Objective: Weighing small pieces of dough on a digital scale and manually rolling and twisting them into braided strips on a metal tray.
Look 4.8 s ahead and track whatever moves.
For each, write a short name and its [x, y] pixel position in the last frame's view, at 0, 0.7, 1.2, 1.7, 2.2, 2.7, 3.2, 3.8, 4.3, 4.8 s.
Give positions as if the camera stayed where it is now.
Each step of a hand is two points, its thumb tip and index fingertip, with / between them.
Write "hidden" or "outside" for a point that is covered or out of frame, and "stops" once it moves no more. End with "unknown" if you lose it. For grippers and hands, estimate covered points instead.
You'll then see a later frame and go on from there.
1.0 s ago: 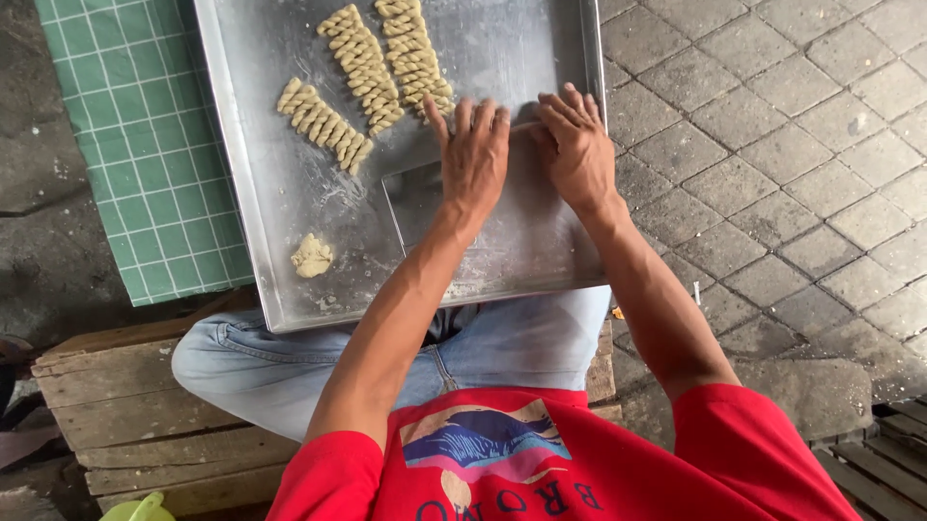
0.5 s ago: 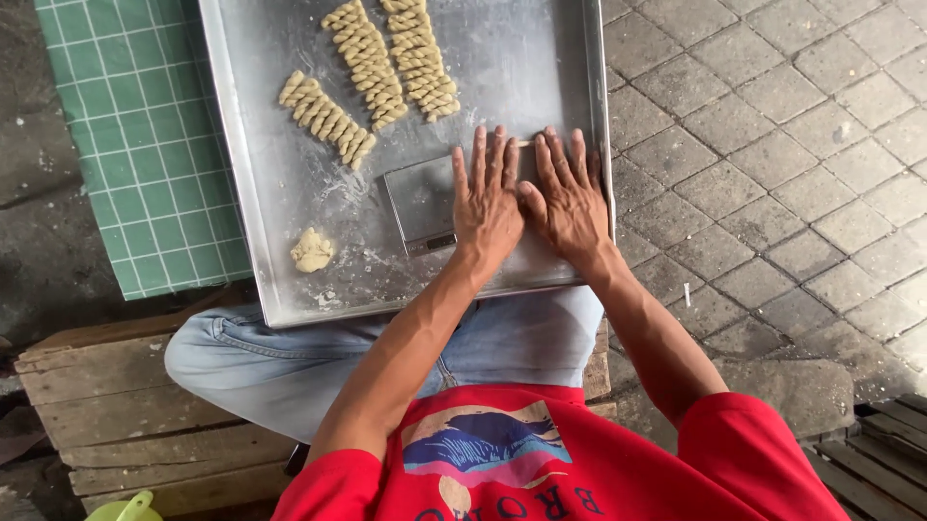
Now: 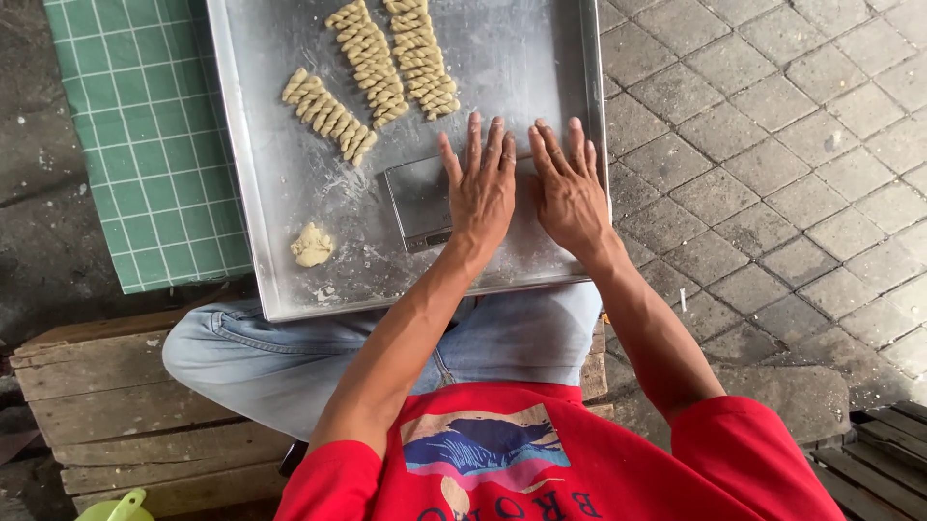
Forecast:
thin strip of dough: [524, 156] [526, 158] [528, 159] [531, 179] [510, 194] [499, 202] [486, 206] [470, 208] [464, 216] [458, 228]
left hand: [508, 167]/[511, 130] [521, 153]/[517, 104] [521, 189]/[509, 149] [526, 202]/[525, 191] [516, 202]/[508, 180] [496, 219]/[493, 206] [490, 212]/[478, 194] [469, 211]/[471, 204] [467, 214]/[465, 207] [451, 216]/[451, 201]
right hand: [531, 181]/[537, 132] [518, 150]/[533, 102] [534, 202]/[551, 160] [537, 189]/[538, 188] [521, 206]/[516, 205] [518, 210]/[508, 205] [497, 217]/[493, 214] [480, 220]/[480, 206] [467, 233]/[474, 214] [462, 240]/[460, 217]

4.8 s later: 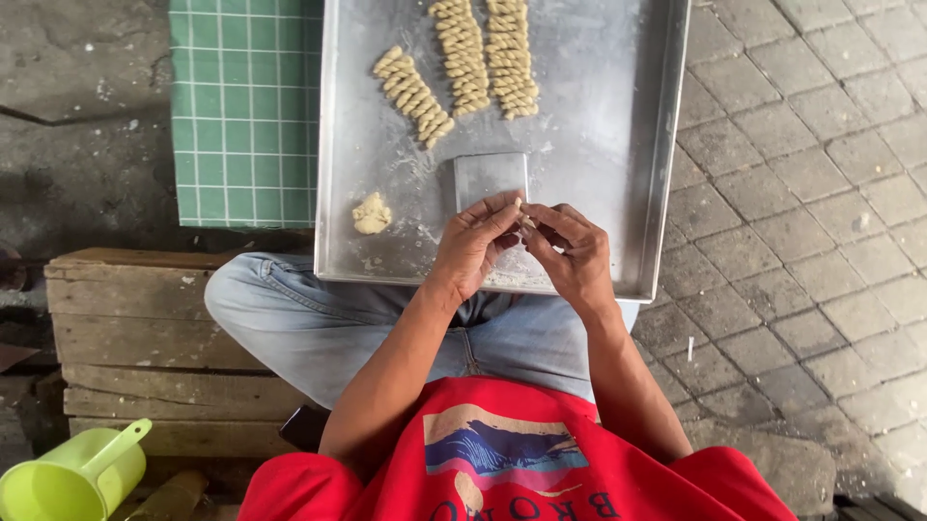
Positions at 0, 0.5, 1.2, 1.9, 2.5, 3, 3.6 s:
thin strip of dough: [524, 219] [504, 218] [473, 214] [462, 210] [407, 121] [374, 42] [366, 52]
left hand: [518, 208]/[518, 194] [494, 204]/[492, 199] [459, 211]/[461, 203] [448, 207]/[446, 205] [412, 112]/[407, 124] [361, 48]/[367, 64] [296, 89]/[295, 59]
right hand: [526, 231]/[529, 209] [507, 229]/[503, 203] [493, 218]/[493, 201] [479, 209]/[480, 197] [481, 220]/[482, 211] [494, 241]/[489, 237] [495, 242]/[489, 236]

